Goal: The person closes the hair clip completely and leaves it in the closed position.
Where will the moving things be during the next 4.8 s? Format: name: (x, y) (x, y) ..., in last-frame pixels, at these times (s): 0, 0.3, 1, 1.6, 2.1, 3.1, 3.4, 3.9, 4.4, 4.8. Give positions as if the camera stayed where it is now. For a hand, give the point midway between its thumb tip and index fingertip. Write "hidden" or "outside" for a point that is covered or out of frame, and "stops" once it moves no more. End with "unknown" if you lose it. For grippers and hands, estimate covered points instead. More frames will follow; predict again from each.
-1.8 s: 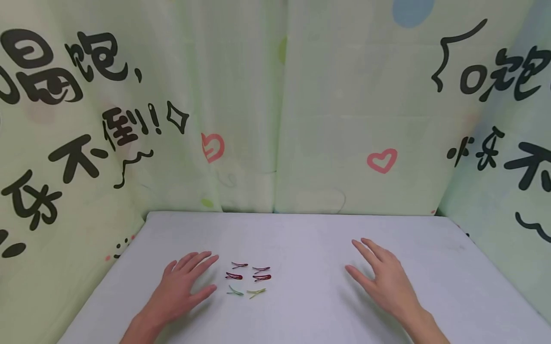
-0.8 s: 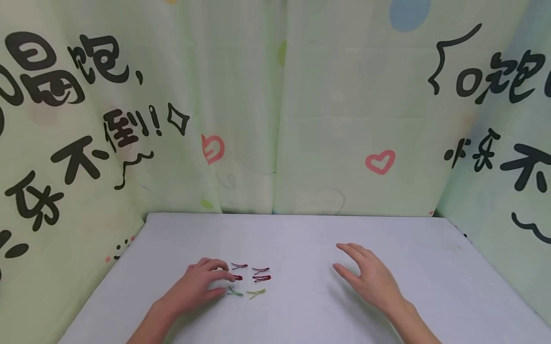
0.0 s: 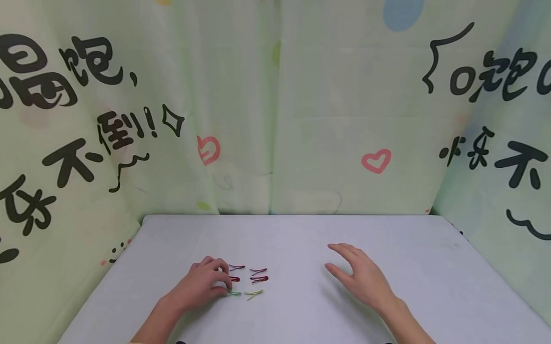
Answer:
green hair clip: (233, 293) (232, 294) (241, 289) (248, 283) (256, 279) (275, 274) (280, 273) stops
left hand: (237, 288) (236, 289) (243, 285) (250, 280) (257, 274) (277, 271) (281, 270) stops

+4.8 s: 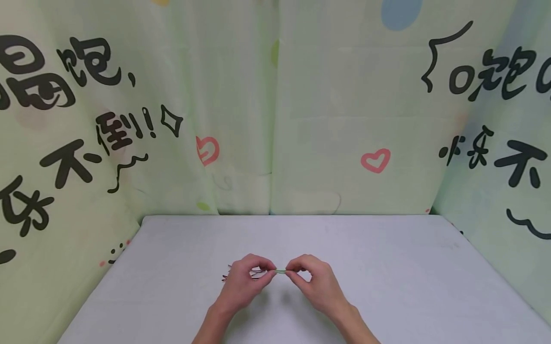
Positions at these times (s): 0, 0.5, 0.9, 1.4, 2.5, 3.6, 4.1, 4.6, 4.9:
green hair clip: (281, 271) (282, 269) (284, 268) (286, 266) (306, 266) (325, 267) (329, 267) stops
left hand: (283, 269) (284, 267) (283, 265) (279, 264) (251, 263) (234, 272) (232, 277) stops
right hand: (294, 270) (295, 268) (294, 268) (299, 266) (317, 265) (335, 264) stops

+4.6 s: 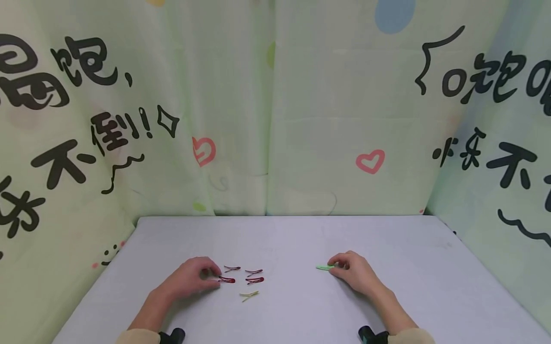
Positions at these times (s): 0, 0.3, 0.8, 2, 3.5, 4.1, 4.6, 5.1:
red hair clip: (226, 280) (228, 277) (229, 278) (226, 276) (251, 260) (269, 262) stops
left hand: (229, 279) (230, 278) (230, 275) (227, 274) (251, 258) (268, 258) (274, 259) (277, 260)
right hand: (335, 266) (335, 266) (335, 265) (340, 253) (320, 248) (292, 255) (286, 260) (288, 259)

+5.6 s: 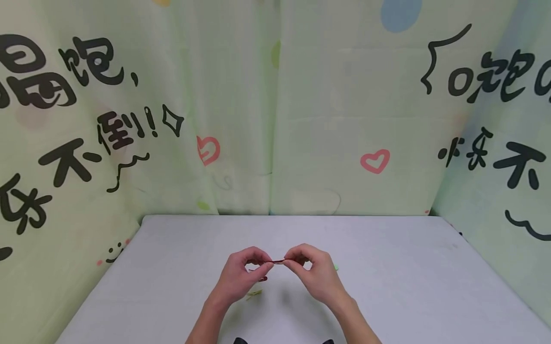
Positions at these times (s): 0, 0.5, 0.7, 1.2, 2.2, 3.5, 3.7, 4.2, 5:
red hair clip: (278, 262) (278, 260) (279, 259) (280, 256) (280, 259) (306, 260) (311, 262) (323, 269) (330, 274)
left hand: (280, 262) (280, 261) (281, 259) (280, 257) (278, 262) (260, 267) (258, 270) (257, 278) (253, 288)
right hand: (291, 259) (291, 260) (292, 258) (291, 256) (292, 259) (315, 260) (320, 263) (333, 268) (341, 271)

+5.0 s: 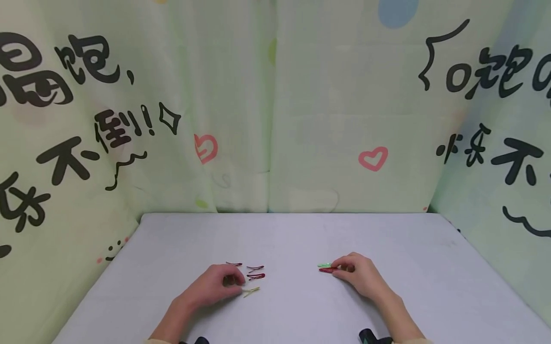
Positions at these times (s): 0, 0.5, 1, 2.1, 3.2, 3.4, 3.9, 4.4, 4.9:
yellow hair clip: (251, 290) (252, 290) (249, 288) (246, 264) (272, 258) (276, 259) stops
left hand: (251, 285) (252, 287) (249, 285) (248, 263) (272, 255) (275, 255) (279, 257) stops
right hand: (338, 267) (337, 268) (341, 256) (343, 243) (297, 251) (293, 254) stops

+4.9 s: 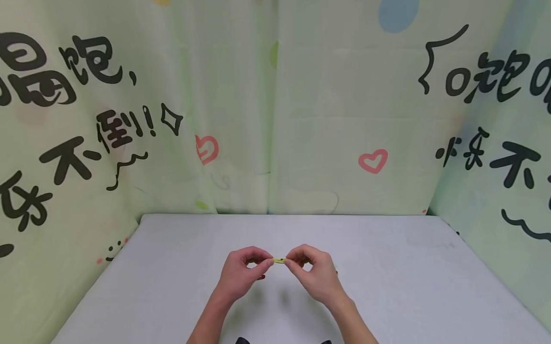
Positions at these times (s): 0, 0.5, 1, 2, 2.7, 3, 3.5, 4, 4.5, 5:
yellow hair clip: (279, 261) (279, 260) (281, 260) (280, 262) (285, 262) (293, 262) (304, 265) (313, 270) (323, 273) (327, 278)
left hand: (280, 258) (281, 258) (282, 258) (279, 259) (261, 257) (252, 257) (240, 256) (236, 259) stops
right hand: (293, 259) (294, 260) (294, 260) (292, 262) (298, 263) (305, 263) (315, 266) (323, 270) (333, 272) (337, 276)

